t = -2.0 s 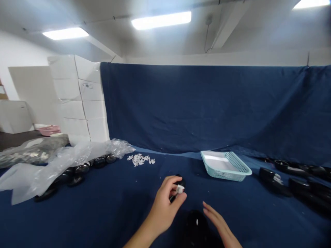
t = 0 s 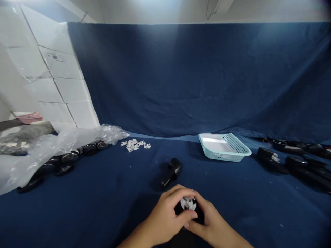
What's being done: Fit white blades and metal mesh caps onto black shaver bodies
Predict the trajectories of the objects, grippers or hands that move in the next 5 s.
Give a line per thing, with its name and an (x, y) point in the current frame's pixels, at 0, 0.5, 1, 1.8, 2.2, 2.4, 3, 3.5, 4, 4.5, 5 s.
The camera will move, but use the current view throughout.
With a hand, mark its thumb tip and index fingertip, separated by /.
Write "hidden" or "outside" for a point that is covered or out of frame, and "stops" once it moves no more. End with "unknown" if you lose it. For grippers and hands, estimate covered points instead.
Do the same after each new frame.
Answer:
left hand: (193, 215)/(198, 196) (192, 216)/(195, 197) (190, 215)/(195, 195) (187, 213)/(195, 197) (185, 212)/(189, 195) (187, 215)/(188, 204) (190, 226)/(188, 204) (190, 227)/(191, 200) (192, 233)/(190, 200) (197, 239)/(193, 203) (194, 237)/(194, 207)
right hand: (186, 224)/(181, 193) (185, 222)/(182, 190) (190, 217)/(191, 193) (190, 217)/(194, 195) (191, 217)/(189, 204) (192, 217)/(188, 206) (194, 217)/(188, 205) (196, 214)/(189, 202) (196, 215)/(186, 203) (198, 214)/(184, 211) (192, 221)/(194, 202)

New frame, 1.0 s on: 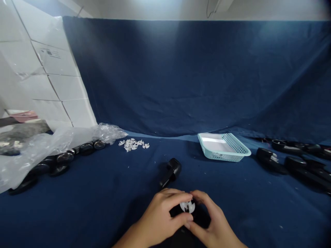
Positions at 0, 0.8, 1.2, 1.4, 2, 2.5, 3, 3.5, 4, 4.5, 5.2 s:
left hand: (189, 218)/(194, 198) (186, 216)/(194, 199) (184, 214)/(188, 197) (186, 218)/(186, 207) (189, 230)/(187, 206) (189, 230)/(190, 202) (191, 237)/(189, 202) (196, 244)/(193, 206) (193, 241)/(193, 209) (191, 242)/(193, 209) (190, 236)/(192, 212)
right hand: (189, 220)/(190, 195) (189, 220)/(193, 197) (190, 220)/(188, 206) (191, 220)/(187, 209) (193, 219)/(187, 208) (195, 217)/(188, 204) (195, 218)/(185, 206) (197, 217)/(182, 214) (191, 224)/(193, 204) (190, 226)/(191, 208) (190, 223)/(189, 210)

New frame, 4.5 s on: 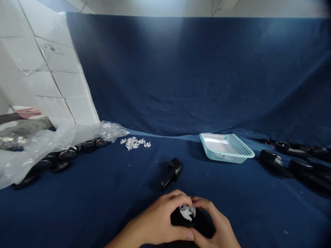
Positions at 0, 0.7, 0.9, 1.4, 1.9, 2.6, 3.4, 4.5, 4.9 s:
white plastic blade: (188, 211) (188, 206) (188, 206) (184, 203) (185, 200) (185, 200) (185, 200) (181, 191) (182, 193)
left hand: (193, 244)/(195, 211) (192, 238)/(195, 213) (193, 238)/(194, 212) (190, 227)/(185, 211) (190, 223)/(185, 206) (189, 225)/(188, 203) (190, 224)/(187, 202) (180, 187)/(180, 191) (181, 189)/(180, 193)
right hand: (191, 228)/(193, 209) (192, 224)/(191, 211) (192, 225)/(191, 211) (194, 221)/(188, 205) (193, 218)/(188, 203) (194, 218)/(189, 201) (196, 219)/(188, 204) (194, 218)/(192, 198) (189, 226)/(185, 212)

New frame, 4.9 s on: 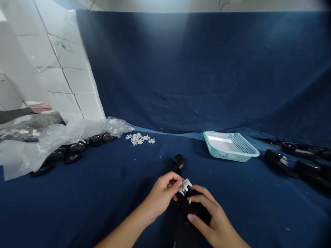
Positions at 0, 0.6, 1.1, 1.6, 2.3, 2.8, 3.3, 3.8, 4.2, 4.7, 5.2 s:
white plastic blade: (185, 186) (186, 188) (186, 189) (187, 190) (187, 194) (192, 201) (191, 194) stops
left hand: (185, 182)/(184, 186) (186, 183)/(185, 188) (187, 185)/(186, 188) (187, 185)/(186, 189) (184, 189)/(187, 194) (188, 192)/(190, 200) (186, 187)/(188, 193) stops
right hand: (192, 216)/(188, 204) (191, 216)/(188, 204) (191, 218)/(189, 204) (190, 216)/(188, 204) (190, 216)/(194, 191) (190, 218)/(190, 190) (191, 219)/(189, 192) (192, 220)/(189, 194) (191, 220)/(189, 192) (191, 220)/(189, 192) (190, 219)/(190, 186)

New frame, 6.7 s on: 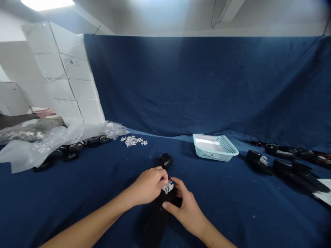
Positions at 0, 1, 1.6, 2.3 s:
right hand: (166, 206)/(170, 180) (166, 206)/(169, 180) (168, 204)/(170, 183) (169, 201)/(166, 186)

